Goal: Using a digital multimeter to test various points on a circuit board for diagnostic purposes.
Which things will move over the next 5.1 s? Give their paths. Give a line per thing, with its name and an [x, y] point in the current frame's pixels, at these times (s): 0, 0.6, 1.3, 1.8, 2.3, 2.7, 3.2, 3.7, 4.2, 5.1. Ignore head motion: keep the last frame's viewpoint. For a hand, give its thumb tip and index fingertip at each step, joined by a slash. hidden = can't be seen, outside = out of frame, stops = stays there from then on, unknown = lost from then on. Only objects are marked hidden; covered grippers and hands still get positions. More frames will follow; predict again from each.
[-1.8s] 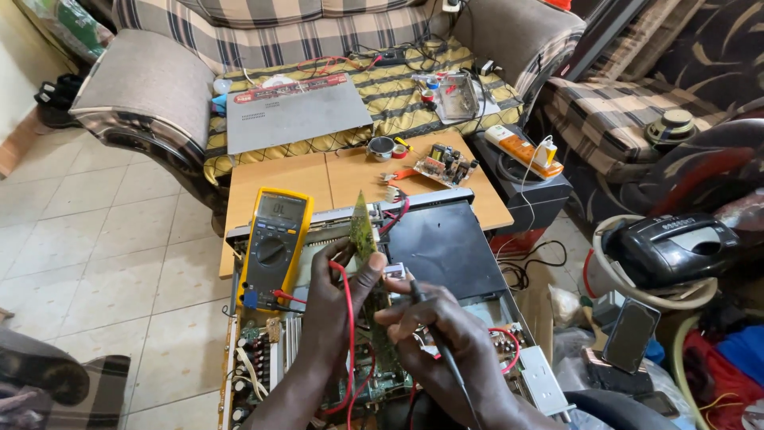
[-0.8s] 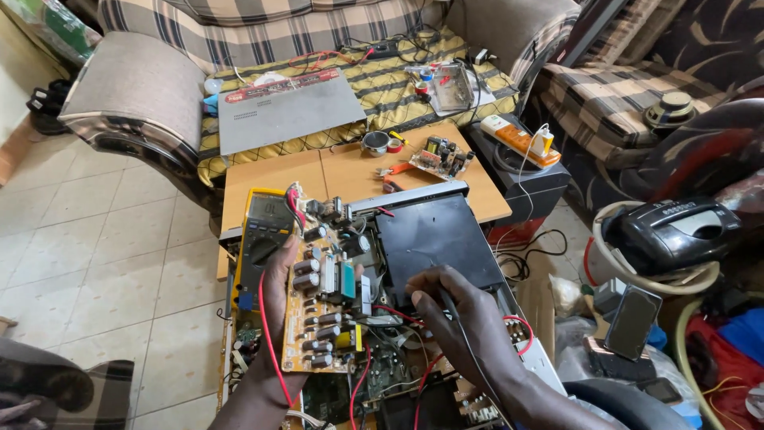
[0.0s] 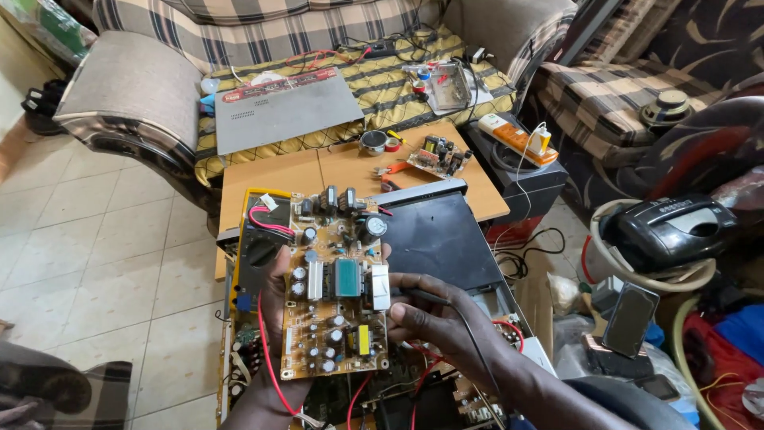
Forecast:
large brown and green circuit board: [337, 284] [349, 292] [349, 293] [349, 294] [350, 293] [350, 293] [351, 293] [371, 292] [406, 271] [408, 270]
red multimeter probe: [260, 294] [274, 291] [270, 295] [272, 297] [271, 295] [271, 295] [275, 293] [290, 292] [337, 269] [344, 271]
black multimeter probe: [423, 296] [426, 303] [427, 303] [427, 304] [428, 303] [427, 303] [427, 304] [440, 298] [470, 267] [468, 280]
left hand: [307, 238]/[332, 235] [299, 247]/[325, 245] [315, 264]/[341, 262] [318, 267]/[346, 266] [324, 272]/[353, 271] [326, 273]/[356, 273] [316, 243]/[367, 248] [317, 254]/[372, 259] [358, 263]/[361, 252] [374, 272]/[360, 251]
right hand: [396, 309]/[383, 280] [400, 311]/[388, 277] [397, 313]/[386, 282] [399, 314]/[388, 279] [397, 314]/[387, 280] [396, 313]/[388, 280] [397, 312]/[386, 283] [406, 306]/[405, 282] [434, 270]/[439, 243] [436, 273]/[449, 265]

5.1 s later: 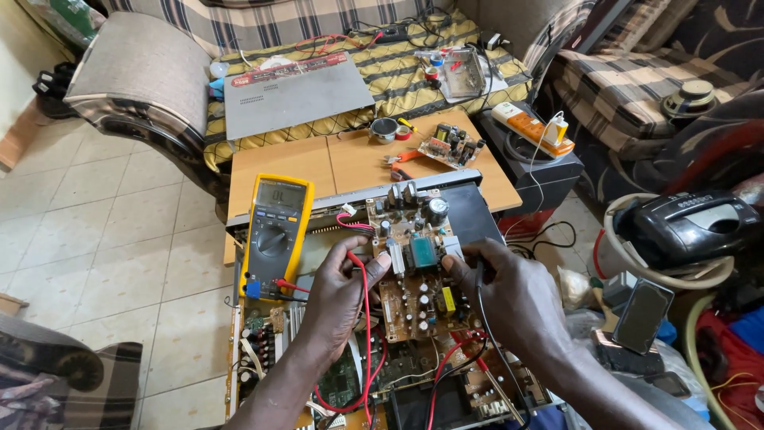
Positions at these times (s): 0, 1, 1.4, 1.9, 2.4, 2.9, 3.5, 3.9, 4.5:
red multimeter probe: [353, 258] [340, 278] [377, 304] [365, 297] stops
black multimeter probe: [480, 270] [467, 333] [509, 316] [470, 336] [457, 342] [455, 345] [448, 344] [444, 342] [458, 338]
left hand: [384, 259]/[370, 238] [357, 280]/[355, 245] [399, 309]/[401, 292] [380, 299]/[387, 303] [382, 305]/[383, 311] [378, 300]/[379, 311] [384, 307]/[385, 317] [384, 306]/[385, 314] [380, 301]/[381, 309]
right hand: [448, 261]/[461, 254] [446, 323]/[441, 299] [481, 313]/[466, 311] [439, 340]/[439, 327] [439, 350]/[432, 336] [439, 355]/[437, 337] [428, 350]/[419, 331] [425, 350]/[414, 328] [437, 345]/[435, 326]

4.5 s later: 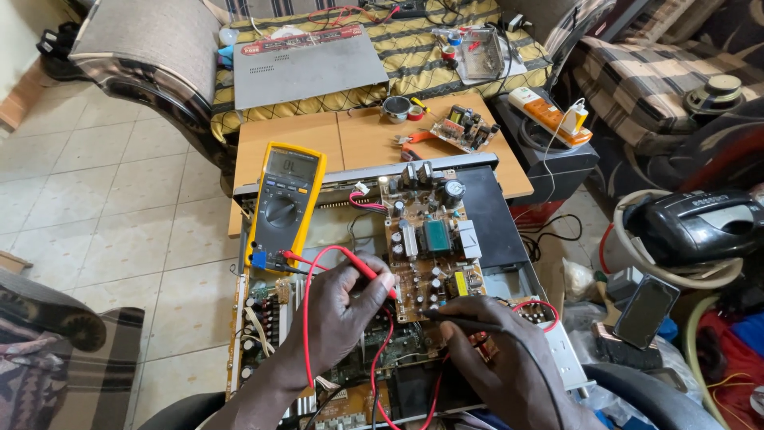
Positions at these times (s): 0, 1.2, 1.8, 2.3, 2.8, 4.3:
red multimeter probe: [370, 274] [360, 267] [357, 262] [364, 265] [363, 265] [367, 271]
black multimeter probe: [466, 321] [472, 314] [477, 314] [485, 311] [484, 311] [513, 295]
left hand: [389, 279]/[389, 287] [376, 270]/[378, 276] [374, 264]/[378, 272] [387, 272]/[391, 276] [383, 269]/[387, 271] [381, 273]/[391, 284]
right hand: [444, 327]/[442, 308] [451, 314]/[449, 306] [460, 313]/[454, 308] [466, 312]/[459, 300] [468, 310]/[462, 303] [501, 291]/[491, 285]

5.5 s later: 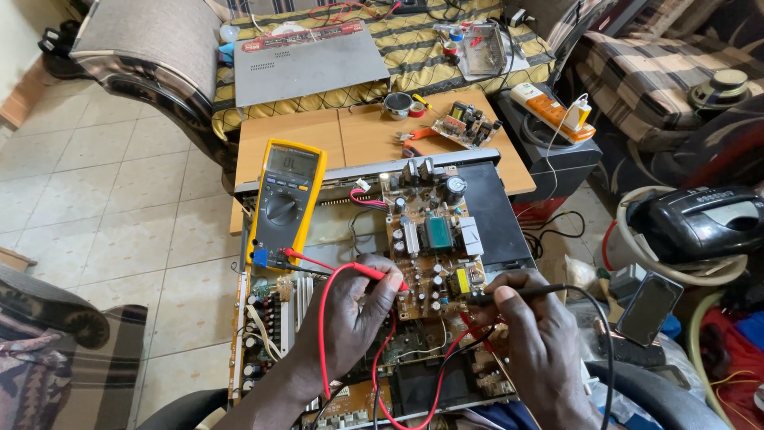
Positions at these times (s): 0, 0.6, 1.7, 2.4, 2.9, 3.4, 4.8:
black multimeter probe: [519, 294] [543, 289] [486, 262] [503, 272] [480, 257] [492, 261] [522, 259]
left hand: [396, 279]/[404, 293] [403, 288]/[403, 297] [404, 290]/[407, 278] [398, 278]/[403, 274] [394, 275]/[400, 270] [397, 280]/[402, 271] [391, 275]/[399, 255]
right hand: [505, 290]/[490, 293] [535, 283]/[515, 293] [449, 318]/[464, 247] [463, 291]/[475, 255] [452, 325]/[448, 260] [452, 322]/[465, 266] [517, 264]/[510, 247]

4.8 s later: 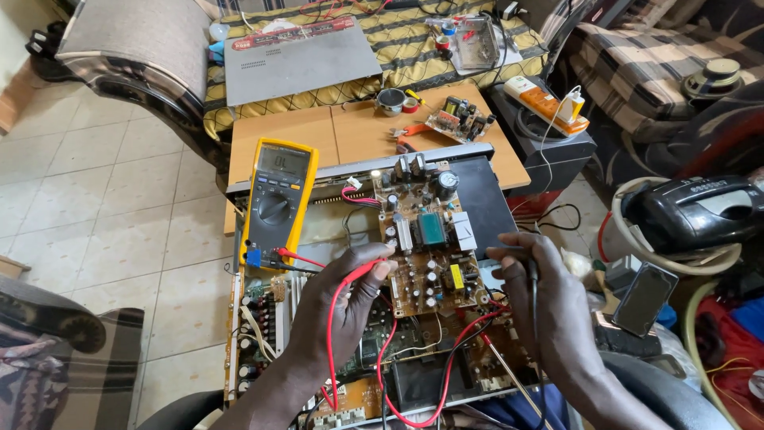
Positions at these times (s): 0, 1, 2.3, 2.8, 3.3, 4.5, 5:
large brown and green circuit board: [429, 234] [422, 231] [369, 224] [420, 210] [428, 212] [438, 219] [438, 219]
red multimeter probe: [363, 270] [363, 231] [307, 220] [359, 210] [380, 211] [349, 250] [370, 289]
black multimeter probe: [516, 253] [526, 279] [456, 282] [512, 278] [517, 268] [496, 281] [487, 299]
left hand: [385, 273]/[392, 253] [401, 220]/[380, 217] [338, 231]/[336, 198] [387, 194]/[390, 192] [400, 199]/[385, 190] [369, 239]/[371, 211] [393, 287]/[397, 281]
right hand: [511, 259]/[504, 241] [473, 285]/[502, 269] [418, 302]/[416, 263] [464, 286]/[477, 260] [474, 275]/[486, 257] [482, 276]/[467, 270] [464, 297]/[460, 282]

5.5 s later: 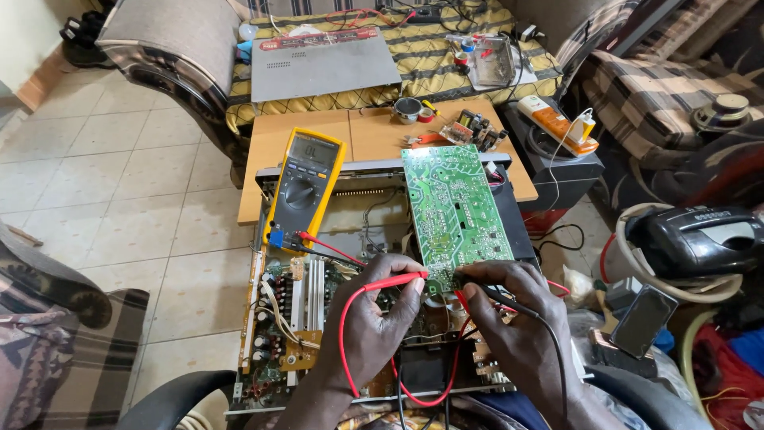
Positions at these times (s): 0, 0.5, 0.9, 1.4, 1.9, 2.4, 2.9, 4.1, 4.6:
large brown and green circuit board: [455, 215] [455, 215] [455, 215] [455, 215] [455, 215] [455, 215] [454, 215] [464, 203] [466, 200]
red multimeter probe: [396, 281] [397, 279] [397, 277] [397, 276] [397, 277] [392, 268] [370, 262] [392, 262] [402, 262]
black multimeter probe: [495, 296] [496, 295] [495, 295] [495, 294] [495, 294] [506, 283] [489, 267] [513, 270] [515, 275]
left hand: [419, 283]/[424, 277] [420, 281]/[423, 272] [420, 280]/[423, 271] [420, 279]/[423, 270] [419, 280]/[422, 271] [412, 274]/[414, 260] [392, 261]/[403, 259] [412, 252]/[428, 249] [422, 250]/[433, 247]
right hand: [472, 289]/[463, 274] [472, 290]/[462, 275] [472, 290]/[461, 275] [472, 290]/[461, 275] [472, 290]/[461, 274] [485, 277]/[477, 254] [457, 297]/[460, 259] [483, 275]/[485, 252] [487, 272]/[490, 248]

